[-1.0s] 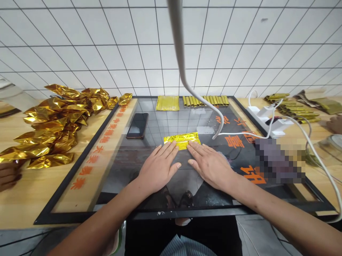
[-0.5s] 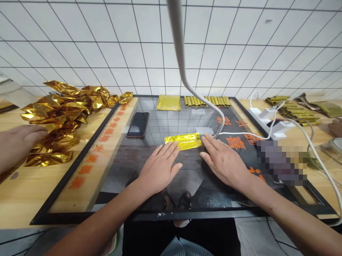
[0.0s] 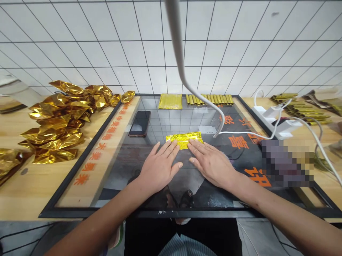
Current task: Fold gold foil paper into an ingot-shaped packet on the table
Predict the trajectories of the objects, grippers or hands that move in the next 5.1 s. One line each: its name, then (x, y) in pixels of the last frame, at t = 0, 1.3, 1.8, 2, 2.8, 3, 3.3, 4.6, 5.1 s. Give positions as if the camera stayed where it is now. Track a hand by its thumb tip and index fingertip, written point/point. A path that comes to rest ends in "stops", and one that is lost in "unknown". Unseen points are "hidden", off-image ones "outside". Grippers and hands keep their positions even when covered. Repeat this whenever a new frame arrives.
left hand: (181, 162)/(181, 147) (190, 170)/(187, 154) (190, 170)/(187, 154) (190, 170)/(187, 154) (183, 161)/(181, 152) (183, 142)/(184, 137) (183, 135)/(182, 136) (180, 143)/(180, 140) (176, 143)/(172, 144)
right hand: (192, 158)/(188, 145) (197, 154)/(196, 143) (194, 155)/(194, 141) (191, 160)/(190, 147) (197, 151)/(197, 147) (202, 145)/(207, 151) (203, 143)/(204, 146) (195, 143)/(196, 140) (196, 138)/(198, 142)

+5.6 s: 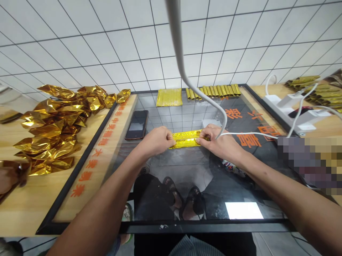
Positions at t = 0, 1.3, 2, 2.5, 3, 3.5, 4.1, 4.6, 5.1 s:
left hand: (173, 144)/(169, 147) (169, 141)/(173, 137) (179, 144)/(187, 143) (186, 150)/(192, 147) (185, 151)/(193, 145) (184, 153)/(196, 146) (184, 153)/(196, 147) (186, 153)/(197, 146) (182, 154)/(197, 146)
right hand: (198, 138)/(202, 141) (198, 139)/(203, 141) (198, 139)/(203, 141) (197, 139)/(203, 141) (203, 136)/(207, 138) (203, 137)/(207, 139) (204, 137)/(206, 138) (204, 137)/(206, 137) (210, 135)/(206, 137)

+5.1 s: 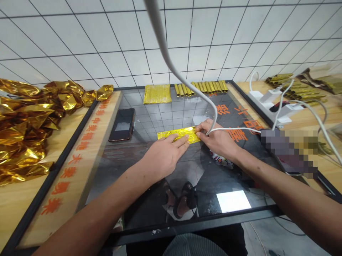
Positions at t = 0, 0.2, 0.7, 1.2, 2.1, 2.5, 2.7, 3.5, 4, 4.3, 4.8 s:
left hand: (173, 153)/(188, 144) (174, 152)/(189, 143) (175, 152)/(188, 144) (174, 152)/(189, 144) (176, 152)/(190, 142) (175, 153)/(184, 144) (175, 162)/(177, 145) (170, 165)/(166, 148) (199, 174)/(190, 149) (192, 174)/(183, 150) (181, 174)/(173, 153)
right hand: (200, 133)/(197, 134) (209, 141)/(193, 134) (209, 150)/(197, 142) (210, 150)/(200, 143) (192, 156)/(187, 139) stops

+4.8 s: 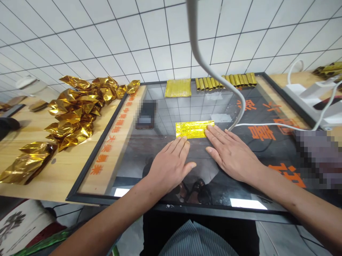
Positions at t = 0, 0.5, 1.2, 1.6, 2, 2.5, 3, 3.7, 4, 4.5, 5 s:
folded gold foil strip: (195, 129) (195, 129) (195, 129) (195, 129) (195, 129) (187, 130) (191, 130) (195, 129) (198, 129) (196, 130) (191, 129)
left hand: (195, 164)/(188, 144) (193, 159)/(186, 141) (196, 156)/(187, 141) (191, 154)/(186, 142) (184, 153)/(178, 140) (220, 124)/(216, 112) (227, 112)/(219, 103) (206, 111)/(200, 102) (196, 117)/(190, 106) (188, 118)/(184, 107) (187, 118)/(183, 107)
right hand: (208, 149)/(205, 131) (208, 149)/(203, 130) (208, 149)/(205, 131) (208, 148)/(205, 131) (208, 148)/(204, 131) (210, 149)/(207, 137) (209, 149)/(208, 139) (208, 148)/(206, 131) (208, 148)/(205, 131) (212, 147)/(210, 128) (185, 140)/(191, 122)

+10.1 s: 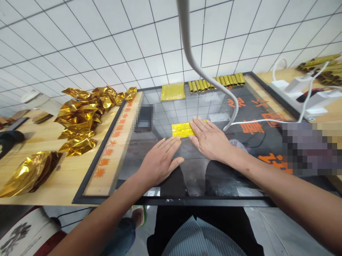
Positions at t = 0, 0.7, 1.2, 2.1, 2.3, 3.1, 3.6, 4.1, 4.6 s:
folded gold foil strip: (187, 129) (191, 129) (195, 128) (193, 128) (190, 126) (195, 128) (192, 128) (193, 128) (195, 128)
left hand: (183, 157)/(183, 143) (187, 130)/(187, 120) (187, 129)/(187, 120) (188, 129)/(187, 119) (187, 129)/(187, 119) (188, 130)/(190, 121) stops
right hand: (191, 136)/(192, 123) (195, 135)/(196, 122) (201, 138)/(205, 120) (199, 146)/(202, 128) (184, 143)/(187, 125) (208, 133)/(209, 120) (195, 134)/(196, 121) (200, 139)/(202, 122) (209, 142)/(211, 125)

